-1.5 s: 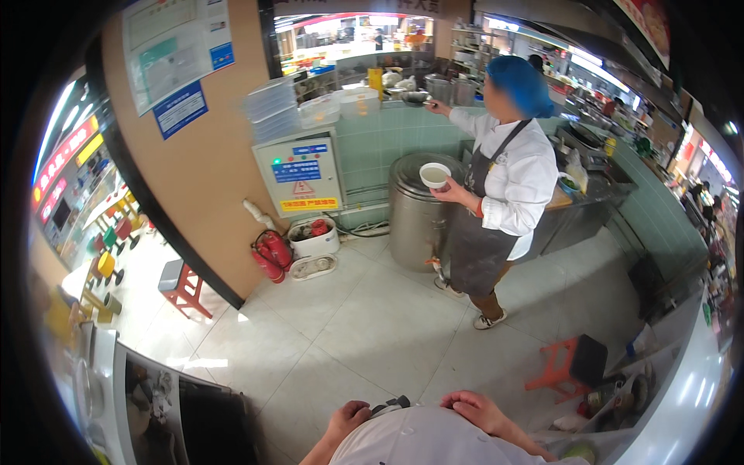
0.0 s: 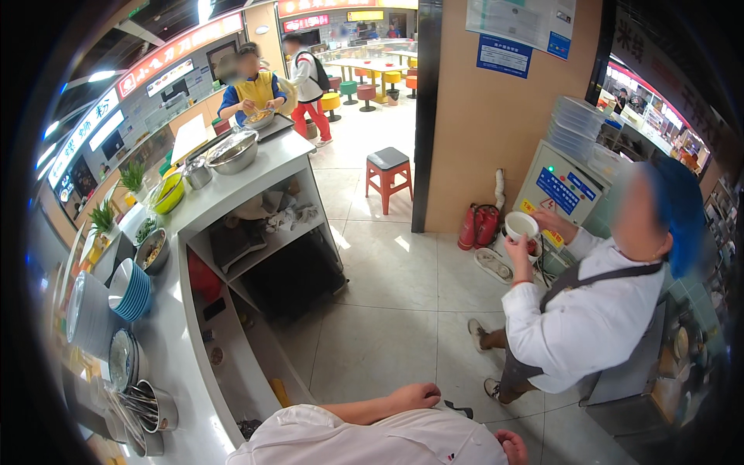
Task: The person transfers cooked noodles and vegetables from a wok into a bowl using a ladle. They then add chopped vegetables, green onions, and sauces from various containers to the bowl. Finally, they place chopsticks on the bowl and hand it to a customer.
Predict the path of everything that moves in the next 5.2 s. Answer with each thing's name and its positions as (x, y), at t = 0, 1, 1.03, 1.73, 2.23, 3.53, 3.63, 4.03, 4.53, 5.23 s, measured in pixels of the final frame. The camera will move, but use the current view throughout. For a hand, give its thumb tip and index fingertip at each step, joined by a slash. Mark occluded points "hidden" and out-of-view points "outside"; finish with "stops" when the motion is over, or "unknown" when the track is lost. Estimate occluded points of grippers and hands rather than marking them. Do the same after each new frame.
clear plastic bag of yellow food: (693, 412) (693, 412) (693, 412) (693, 412) (693, 412) (700, 403) (704, 395) (700, 383) stops
left hand: (437, 400)/(437, 396) (445, 432)/(445, 425) (452, 437)/(451, 430) (593, 459)/(589, 458) (645, 464)/(642, 463) (705, 383)/(706, 381) (710, 371)/(712, 370) (699, 376)/(698, 373) (683, 423)/(684, 419) unknown
right hand: (507, 440)/(499, 433) outside outside outside unknown

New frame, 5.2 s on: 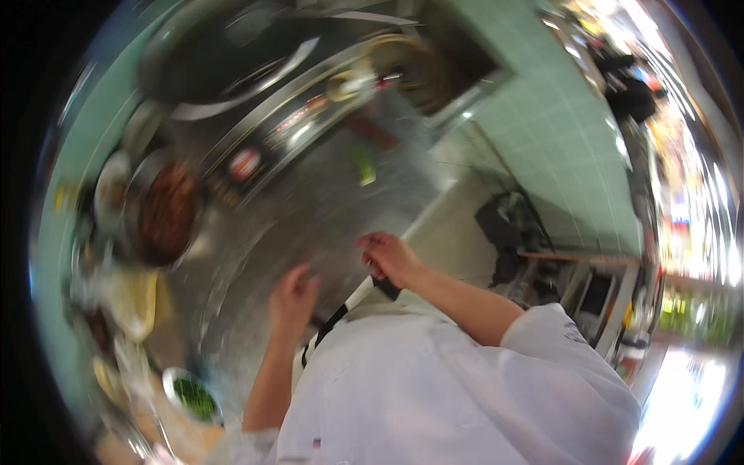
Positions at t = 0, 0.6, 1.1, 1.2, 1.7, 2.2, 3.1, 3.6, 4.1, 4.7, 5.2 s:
long-handled wire skimmer: (305, 16) (305, 16) (305, 16) (305, 16) outside (488, 52) (680, 304) (675, 285) hidden hidden hidden
left hand: (314, 283)/(307, 267) (341, 282)/(338, 277) (305, 272)/(303, 264) (302, 274)/(300, 266) (296, 318)/(296, 312) (392, 318)/(387, 312) (552, 251)/(547, 252) (550, 242)/(545, 243) (482, 298)/(476, 298) (403, 342)/(396, 339) (382, 312)/(382, 303)
right hand: (368, 238)/(362, 242) (561, 236)/(565, 243) (485, 116)/(485, 98) (441, 56)/(443, 29) (405, 9)/(412, 17) (503, 105)/(502, 113) (661, 312)/(661, 308) (674, 293)/(669, 281) (647, 259)/(644, 257) (540, 148)/(530, 151) outside

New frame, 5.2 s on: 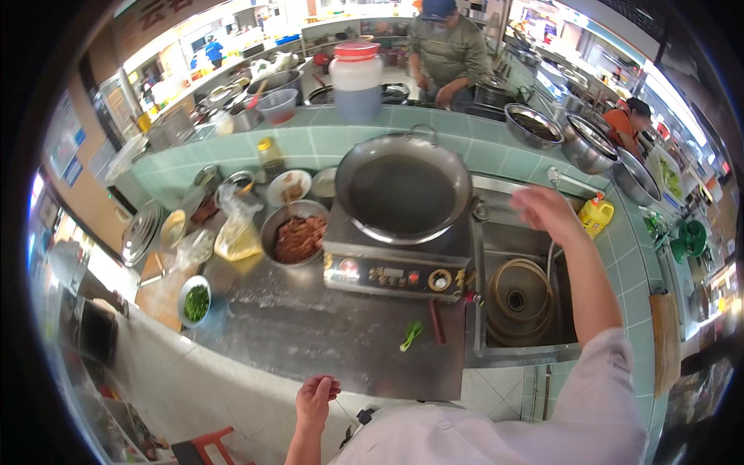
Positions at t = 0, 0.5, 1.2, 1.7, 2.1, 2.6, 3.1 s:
left hand: (326, 378)/(332, 378) (370, 236)/(379, 244) (365, 224)/(381, 235) (347, 328)/(354, 332) (249, 429)/(257, 426) (175, 439)/(180, 437) (127, 399)/(130, 399)
right hand: (522, 195)/(516, 197) (430, 128)/(433, 126) (433, 129)/(438, 129) (455, 237)/(438, 230) (265, 402)/(262, 393) (171, 383)/(177, 385) (124, 323)/(129, 323)

